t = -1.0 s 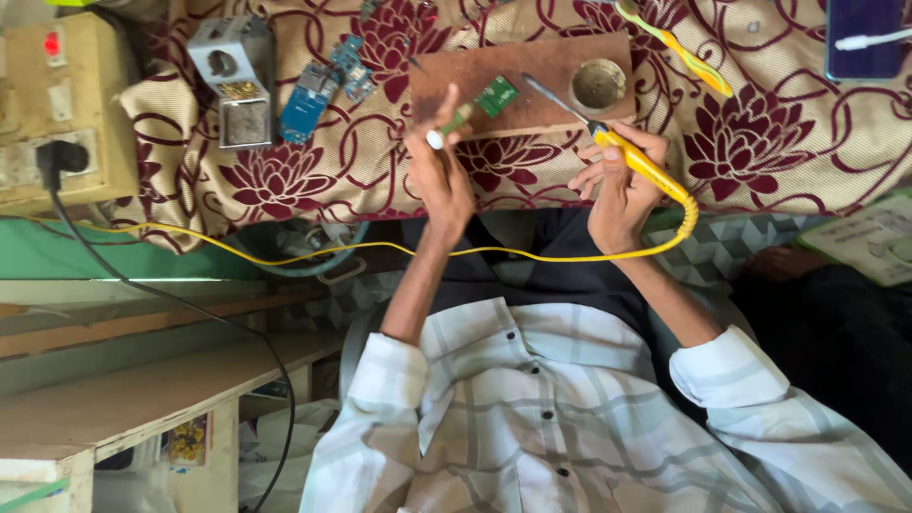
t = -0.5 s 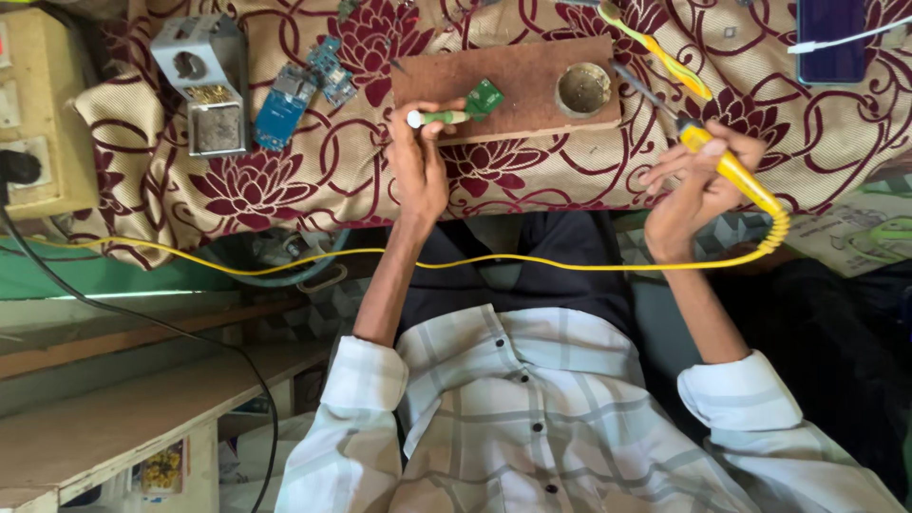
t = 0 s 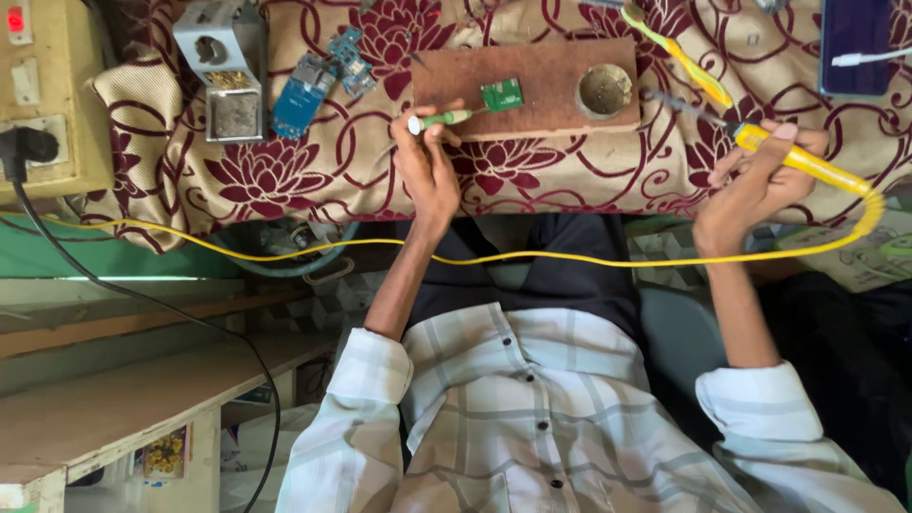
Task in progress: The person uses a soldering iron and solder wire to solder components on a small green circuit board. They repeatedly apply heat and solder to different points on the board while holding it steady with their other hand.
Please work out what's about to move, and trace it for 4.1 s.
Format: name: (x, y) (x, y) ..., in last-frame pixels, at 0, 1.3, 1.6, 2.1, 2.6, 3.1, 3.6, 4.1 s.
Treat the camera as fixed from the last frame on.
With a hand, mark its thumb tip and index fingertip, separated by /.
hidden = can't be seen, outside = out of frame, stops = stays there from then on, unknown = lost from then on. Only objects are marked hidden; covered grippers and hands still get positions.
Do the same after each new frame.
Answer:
yellow soldering iron: (760, 141) (682, 147) (616, 153) (626, 139) (630, 138) (629, 140) (618, 138) (617, 141)
green screwdriver with white cap: (447, 118) (439, 99) (464, 88) (450, 113) stops
left hand: (430, 121)/(430, 113) (416, 103)/(423, 90) (446, 91)/(449, 80) (431, 114)/(434, 103) (427, 118)/(428, 107) (424, 116)/(425, 104) (429, 112)/(429, 107) (431, 112)/(430, 107)
right hand: (793, 130)/(765, 139) (680, 161)/(697, 138) (618, 161)/(629, 143) (643, 136)/(633, 125) (648, 138)/(637, 130) (645, 143)/(641, 128) (635, 140)/(621, 124) (635, 140)/(620, 126)

